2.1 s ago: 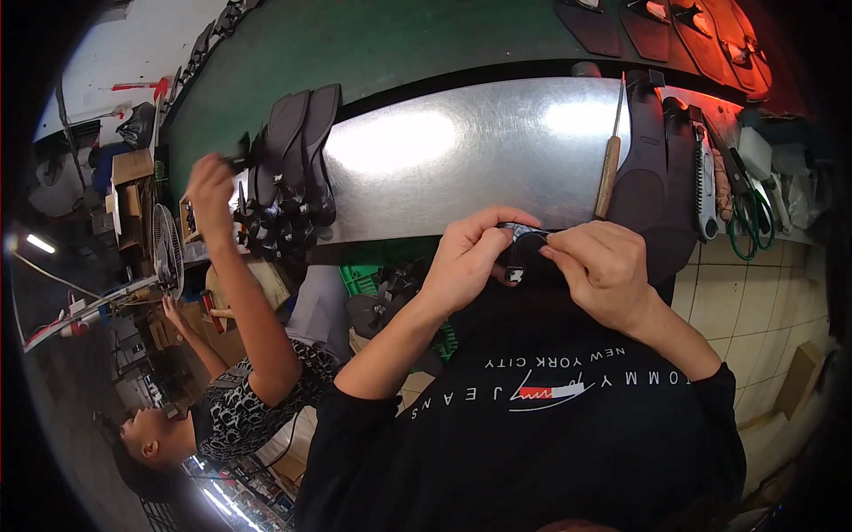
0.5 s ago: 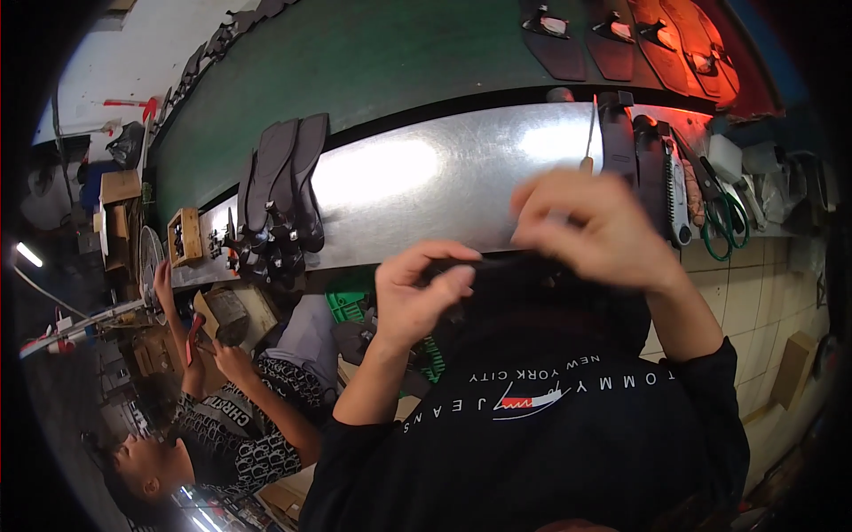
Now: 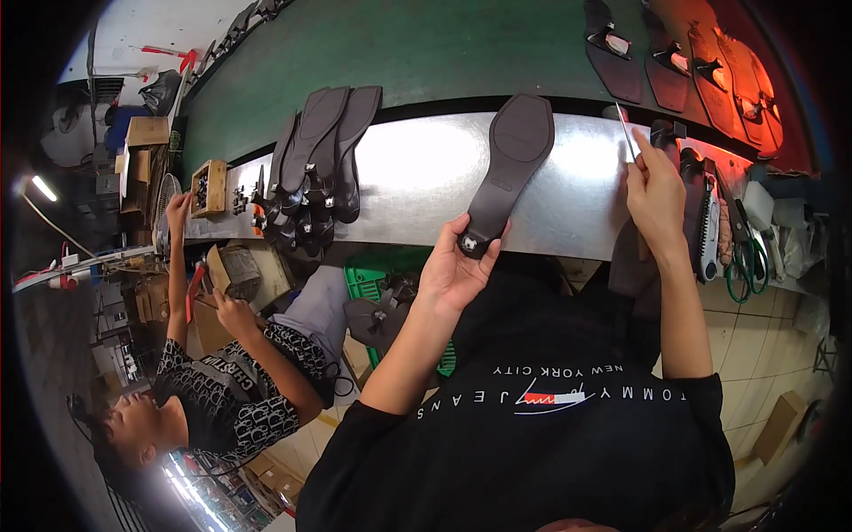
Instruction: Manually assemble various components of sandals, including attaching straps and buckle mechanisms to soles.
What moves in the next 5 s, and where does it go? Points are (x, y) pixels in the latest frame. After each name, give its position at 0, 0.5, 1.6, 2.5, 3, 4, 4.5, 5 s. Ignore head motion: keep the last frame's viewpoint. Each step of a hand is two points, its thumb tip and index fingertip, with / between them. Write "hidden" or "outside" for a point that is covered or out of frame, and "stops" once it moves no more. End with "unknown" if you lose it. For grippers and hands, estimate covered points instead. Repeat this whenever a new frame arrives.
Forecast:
black heeled sandal sole: (510, 166) (551, 151) (596, 180) (513, 127) (494, 143) (540, 174) (528, 166) (381, 161)
wooden-handled metal blade tool: (632, 149) (539, 255) (575, 244) (542, 239) (531, 249) (565, 228) (582, 217) (578, 181)
left hand: (464, 213)/(483, 207) (496, 199)/(515, 209) (448, 189)/(516, 220) (467, 170)/(524, 198) (452, 179)/(525, 212) (532, 208)/(536, 235) (515, 199)/(524, 187) (367, 180)/(365, 162)
right hand: (631, 166)/(634, 136) (551, 263)/(541, 218) (578, 245)/(542, 237) (559, 254)/(559, 250) (548, 261)/(551, 263) (530, 268)/(527, 237) (577, 219)/(559, 185) (580, 204)/(564, 178)

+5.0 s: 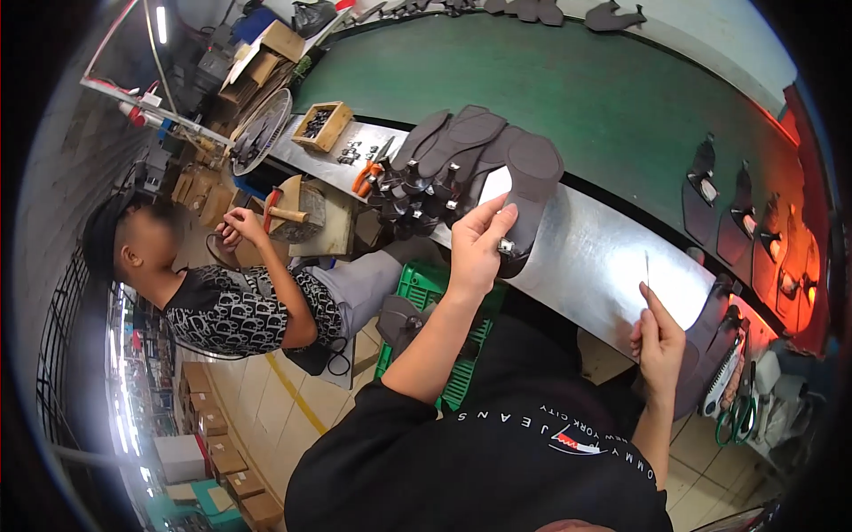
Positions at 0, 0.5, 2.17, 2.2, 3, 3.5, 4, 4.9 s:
black heeled sandal sole: (527, 199) (555, 218) hidden hidden hidden hidden hidden hidden
wooden-handled metal blade tool: (647, 295) (665, 293) (657, 308) (655, 308) (658, 321) (671, 325) (683, 316) (683, 316)
black heeled sandal sole: (700, 197) (700, 197) (709, 186) (709, 184) (632, 249) (662, 310) (657, 344) (640, 347)
left hand: (510, 208)/(511, 191) (540, 221)/(541, 206) (697, 193)/(690, 178) (699, 194)/(692, 177) (601, 221)/(604, 201) (620, 290)/(630, 267) (618, 323)/(633, 301) (606, 332)/(623, 307)
right hand: (646, 313)/(643, 288) (666, 291)/(673, 268) (678, 291)/(678, 278) (677, 289)/(676, 277) (658, 304)/(661, 291) (684, 313)/(685, 303) (676, 381)/(706, 363) (633, 374)/(652, 341)

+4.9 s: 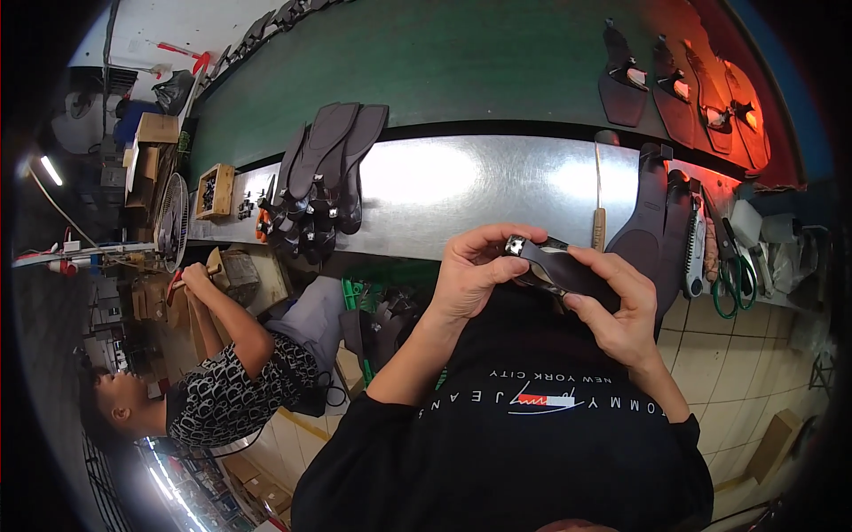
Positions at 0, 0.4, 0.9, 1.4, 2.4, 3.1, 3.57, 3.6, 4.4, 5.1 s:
wooden-handled metal blade tool: (599, 210) (599, 210) (599, 210) (599, 210) (599, 210) (599, 210) (599, 210) (599, 210) (599, 210) (577, 241)
black heeled sandal sole: (556, 270) (560, 280) (555, 284) (547, 281) (548, 281) (552, 281) (540, 290) (540, 290) (525, 295) (485, 188)
left hand: (521, 267)/(528, 232) (523, 277)/(532, 245) (506, 279)/(522, 250) (509, 285)/(533, 257) (520, 278)/(538, 241) (520, 267)/(539, 233) (520, 272)/(542, 263) (521, 273)/(542, 264) (502, 278)/(514, 267) (438, 215)/(453, 214)
right hand: (573, 296)/(576, 253) (574, 299)/(574, 257) (568, 305)/(570, 256) (566, 300)/(564, 259) (559, 313)/(556, 293) (558, 310)/(560, 294) (559, 291)/(574, 285) (558, 291)/(574, 285) (548, 268)/(543, 269) (576, 240)/(562, 207)

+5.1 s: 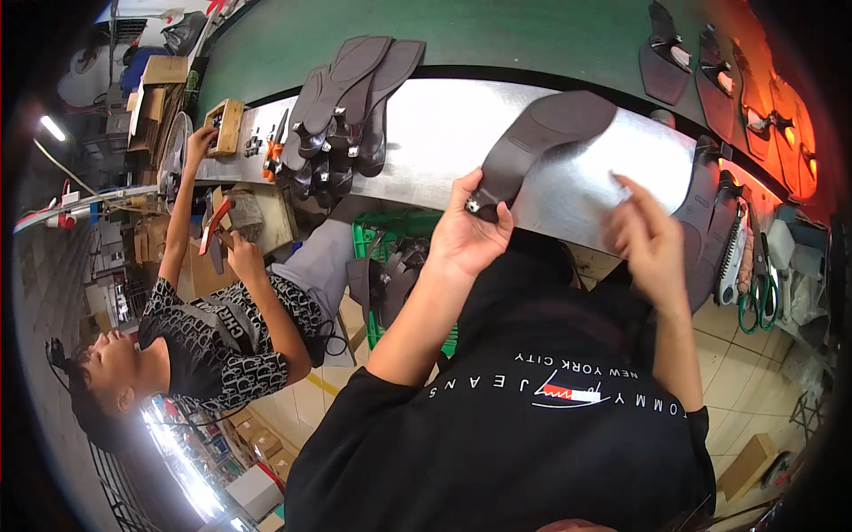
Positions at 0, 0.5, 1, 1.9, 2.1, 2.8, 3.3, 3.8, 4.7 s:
wooden-handled metal blade tool: (622, 219) (585, 236) (564, 245) (559, 258) (556, 231) (758, 176) (718, 126) (667, 169) (616, 253)
black heeled sandal sole: (530, 144) (594, 167) (616, 181) (607, 143) (595, 117) (296, 125) (313, 105) hidden hidden
black heeled sandal sole: (698, 213) (698, 213) (698, 213) (698, 213) (698, 213) (698, 213) (689, 226) (573, 269) (566, 296)
left hand: (476, 167)/(493, 168) (531, 179)/(544, 191) (498, 167)/(556, 203) (468, 146)/(525, 189) (491, 144)/(530, 193) (262, 167)/(255, 164) (296, 147)/(241, 146) (627, 238)/(628, 177) (601, 272)/(614, 243)
right hand: (624, 219)/(615, 180) (586, 251)/(577, 220) (571, 261)/(566, 210) (567, 277)/(566, 271) (570, 253)/(570, 253) (736, 191)/(746, 166) (705, 150)/(713, 137) (633, 185)/(626, 172) (609, 268)/(605, 210)

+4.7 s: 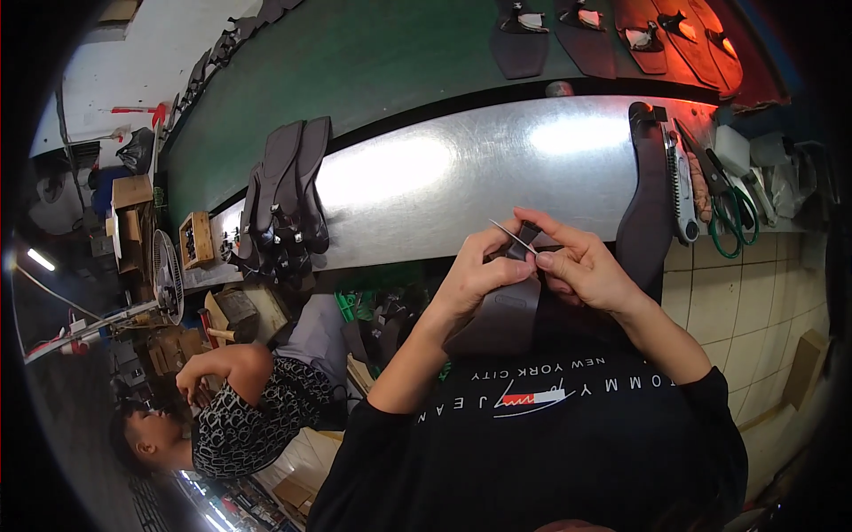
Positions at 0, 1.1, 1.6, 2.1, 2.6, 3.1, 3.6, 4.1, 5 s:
wooden-handled metal blade tool: (528, 247) (539, 264) (537, 286) (541, 286) (533, 299) (543, 288) (539, 288) (550, 269) (596, 227)
black heeled sandal sole: (506, 303) (511, 312) (517, 338) (520, 346) (519, 345) (526, 346) (513, 330) (516, 329) (312, 164)
left hand: (524, 270)/(539, 236) (520, 284)/(540, 254) (529, 316)/(539, 308) (533, 324)/(540, 315) (531, 312)/(544, 296) (538, 324)/(545, 314) (524, 305)/(549, 293) (522, 301)/(550, 282) (232, 227)/(212, 220)
right hand: (539, 262)/(520, 209) (550, 275)/(525, 238) (548, 300)/(528, 266) (551, 302)/(533, 271) (544, 315)/(527, 273) (555, 303)/(536, 270) (549, 300)/(532, 261) (558, 287)/(534, 260) (593, 236)/(572, 224)

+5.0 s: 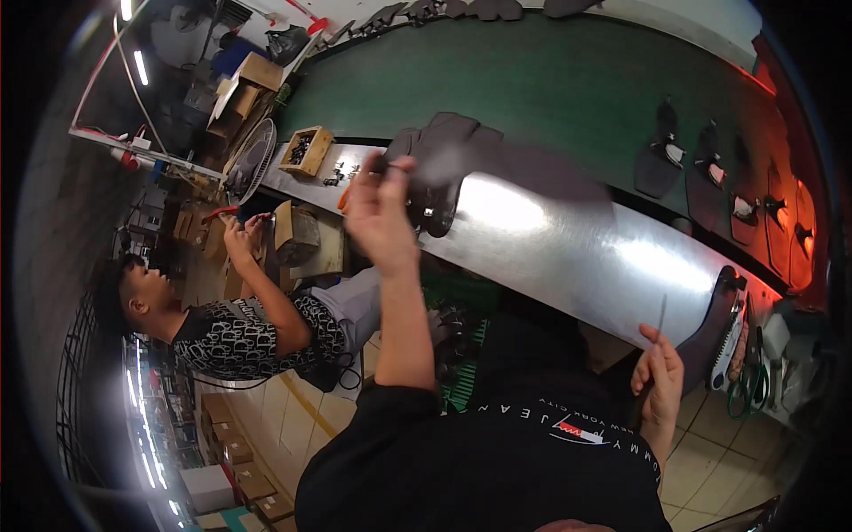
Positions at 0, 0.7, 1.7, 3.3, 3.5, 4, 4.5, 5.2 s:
wooden-handled metal blade tool: (659, 339) (735, 248) (612, 338) (622, 321) (615, 343) (610, 341) (498, 303) (486, 304)
black heeled sandal sole: (493, 166) (413, 155) hidden hidden hidden hidden hidden hidden
black heeled sandal sole: (710, 332) (701, 344) (572, 351) (571, 361) (576, 354) (376, 156) hidden hidden
left hand: (396, 169)/(377, 150) (383, 183)/(358, 167) (601, 344)/(620, 308) (599, 349)/(611, 339) (602, 295)/(617, 299) (359, 168)/(337, 173) (371, 299)/(370, 294) (411, 358)/(404, 317)
right hand: (654, 344)/(642, 328) (729, 279)/(740, 265) (617, 354)/(628, 301) (624, 339)/(623, 301) (628, 323)/(621, 294) (598, 286)/(586, 274) (487, 315)/(479, 307) (482, 314)/(477, 306)

